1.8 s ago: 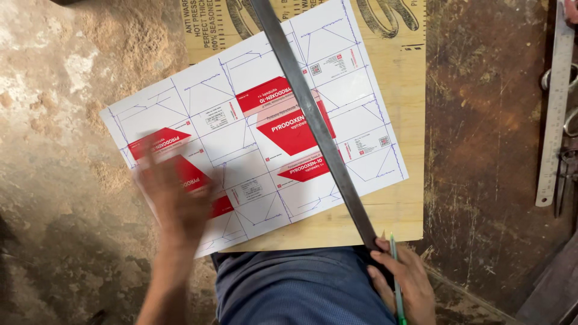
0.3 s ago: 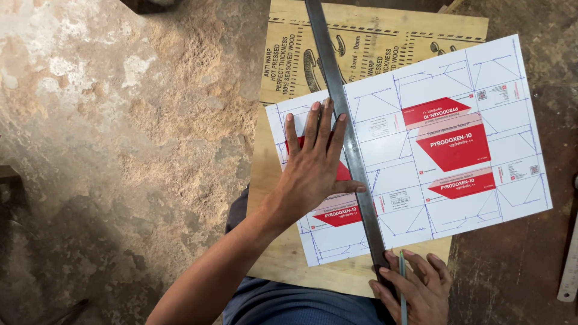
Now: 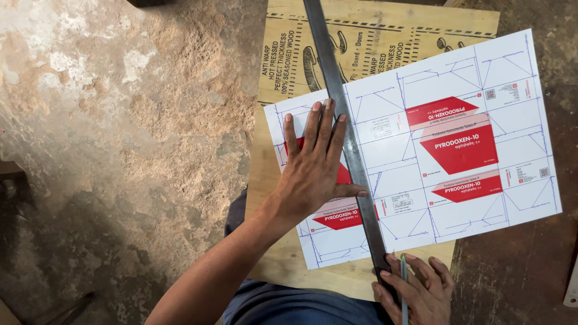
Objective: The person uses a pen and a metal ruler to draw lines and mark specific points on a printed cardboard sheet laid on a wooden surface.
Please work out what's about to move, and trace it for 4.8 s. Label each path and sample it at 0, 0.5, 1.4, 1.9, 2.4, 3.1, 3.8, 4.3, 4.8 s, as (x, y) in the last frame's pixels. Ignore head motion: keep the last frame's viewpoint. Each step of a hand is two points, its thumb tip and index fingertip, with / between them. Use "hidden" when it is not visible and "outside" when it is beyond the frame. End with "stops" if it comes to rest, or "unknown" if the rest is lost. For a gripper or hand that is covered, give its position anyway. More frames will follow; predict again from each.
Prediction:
pen with green cap: (404, 293) (404, 289) (399, 302) (399, 304) (396, 300) (402, 288) (404, 293) (402, 310) (427, 309)
left hand: (369, 195)/(337, 117) (370, 192)/(338, 113) (369, 199)/(334, 111) (369, 199)/(335, 112) (368, 200)/(334, 112) (369, 203)/(337, 116) (369, 205)/(336, 119) (371, 214)/(338, 118) (370, 212)/(335, 117)
right hand: (377, 286)/(387, 274) (376, 283)/(386, 271) (367, 282)/(378, 267) (368, 284)/(378, 269) (366, 283)/(374, 268) (379, 286)/(385, 276) (379, 290)/(386, 278) (375, 288)/(382, 274) (396, 283)/(406, 262)

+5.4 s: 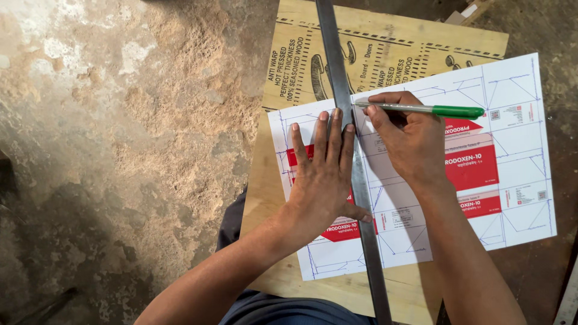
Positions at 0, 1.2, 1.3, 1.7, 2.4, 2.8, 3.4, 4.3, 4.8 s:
white and red printed cardboard sheet: (411, 172) (411, 172) (411, 172) (411, 172) (411, 172) (411, 172) (411, 172) (438, 188) (403, 182)
long dark steel straightedge: (357, 162) (357, 162) (357, 162) (358, 161) (353, 158) (353, 158) (353, 158) (373, 164) (452, 139)
pen with green cap: (420, 108) (423, 134) (424, 137) (402, 321) (432, 324) (429, 284) (437, 296) outside outside
left hand: (368, 221)/(345, 127) (367, 223)/(346, 126) (366, 223)/(346, 126) (369, 224)/(349, 127) (368, 274)/(357, 197) (366, 270)/(357, 194) (368, 267)/(357, 188) (365, 268)/(353, 204) (311, 209)/(284, 143)
right hand: (370, 110)/(372, 104) (373, 137)/(374, 130) (378, 139)/(379, 132) (390, 301)/(382, 283) (390, 277)/(389, 257) (386, 253)/(389, 240) (389, 265)/(392, 254) (418, 320)/(435, 308) outside

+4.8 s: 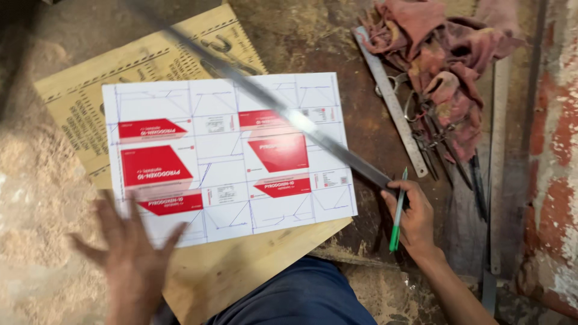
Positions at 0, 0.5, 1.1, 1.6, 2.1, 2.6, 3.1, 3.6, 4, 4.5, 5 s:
white and red printed cardboard sheet: (230, 155) (248, 164) (227, 144) stops
metal spring divider: (432, 144) (381, 142) (306, 138) (219, 151) (224, 153) (224, 153) (225, 154) (241, 151) (240, 153) (237, 157) (238, 160)
left hand: (183, 225)/(121, 193) (216, 206)/(173, 167) (213, 195)/(210, 175) (206, 169)/(207, 171) (210, 168)/(209, 172) (211, 168)/(209, 173) (212, 168)/(208, 176) (220, 168)/(209, 166) (215, 164)/(204, 161) (210, 164)/(201, 158) (219, 182)/(209, 172)

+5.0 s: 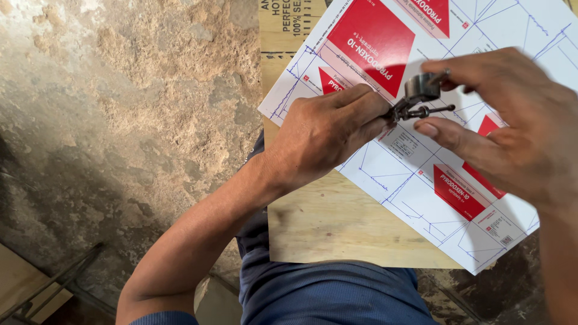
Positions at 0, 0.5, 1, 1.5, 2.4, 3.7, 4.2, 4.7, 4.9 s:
white and red printed cardboard sheet: (442, 99) (446, 109) (434, 63) (419, 52) (419, 52) (413, 33) (402, 35) stops
metal spring divider: (406, 104) (428, 138) (476, 151) (457, 136) (468, 150) (414, 112) (396, 103) (394, 105) (397, 110)
left hand: (386, 129)/(382, 110) (377, 151)/(381, 91) (370, 110)/(372, 59) (405, 161)/(406, 151) (411, 162)/(414, 154) (367, 148)/(377, 107) (369, 137)/(365, 127) (366, 138)/(365, 127) (365, 140)/(368, 129)
right hand: (417, 125)/(431, 75) (430, 140)/(437, 121) (472, 157)/(486, 126) (443, 144)/(458, 108) (446, 155)/(467, 129) (405, 120)/(414, 87) (386, 105)/(392, 72) (381, 109)/(390, 76) (386, 116)/(400, 87)

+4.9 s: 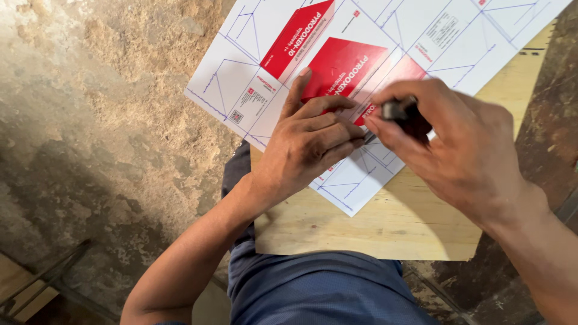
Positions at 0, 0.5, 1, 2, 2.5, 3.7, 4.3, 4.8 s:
white and red printed cardboard sheet: (388, 45) (367, 59) (316, 107) (337, 112) stops
pen with green cap: outside outside outside outside outside outside (485, 212) (493, 192)
metal spring divider: (388, 119) (495, 106) (446, 94) (436, 93) (441, 113) outside stops
short graduated steel ruler: hidden hidden hidden hidden hidden outside (392, 140) (396, 129)
left hand: (357, 148)/(360, 137) (336, 174)/(338, 110) (395, 132)/(399, 121) (397, 129)/(395, 121) (406, 132)/(411, 119) (392, 166)/(389, 101) (394, 179)/(394, 101) (393, 187)/(417, 110)
right hand: (377, 125)/(391, 96) (490, 114)/(504, 88) (443, 97)/(460, 65) (433, 88)/(454, 55) (448, 111)/(475, 86) outside (455, 178)/(463, 137) (420, 164)/(428, 155)

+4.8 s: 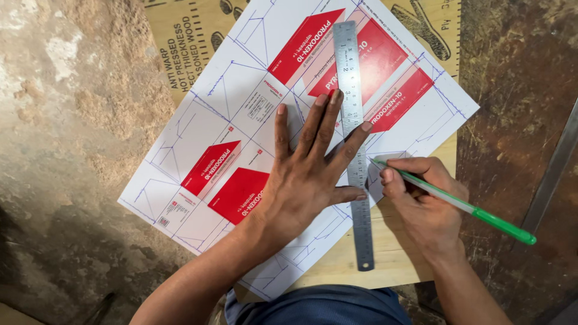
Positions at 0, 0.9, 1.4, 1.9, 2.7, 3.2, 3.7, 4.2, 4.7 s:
white and red printed cardboard sheet: (296, 144) (296, 144) (296, 144) (296, 144) (300, 141) (275, 138) (353, 79) (353, 84) (353, 84)
pen with green cap: (453, 201) (449, 200) (446, 199) (449, 198) (503, 208) (475, 227) (468, 253) (435, 235) (433, 230)
short graduated steel ruler: (354, 146) (357, 140) (355, 141) (355, 141) (275, 170) (267, 155) (347, 94) (339, 157) (338, 151)
left hand: (364, 201)/(370, 125) (371, 200)/(367, 120) (371, 200)/(367, 121) (371, 200)/(366, 121) (295, 220)/(287, 147) (259, 214)/(286, 142) (373, 146)/(339, 69) (363, 207)/(342, 139) (365, 206)/(342, 136)
right hand: (387, 173)/(395, 162) (384, 173)/(394, 162) (382, 171)/(392, 160) (387, 172)/(395, 161) (434, 172)/(438, 165) (414, 176)/(418, 162) (419, 194)/(422, 182) (381, 195)/(387, 184) (378, 194)/(387, 185)

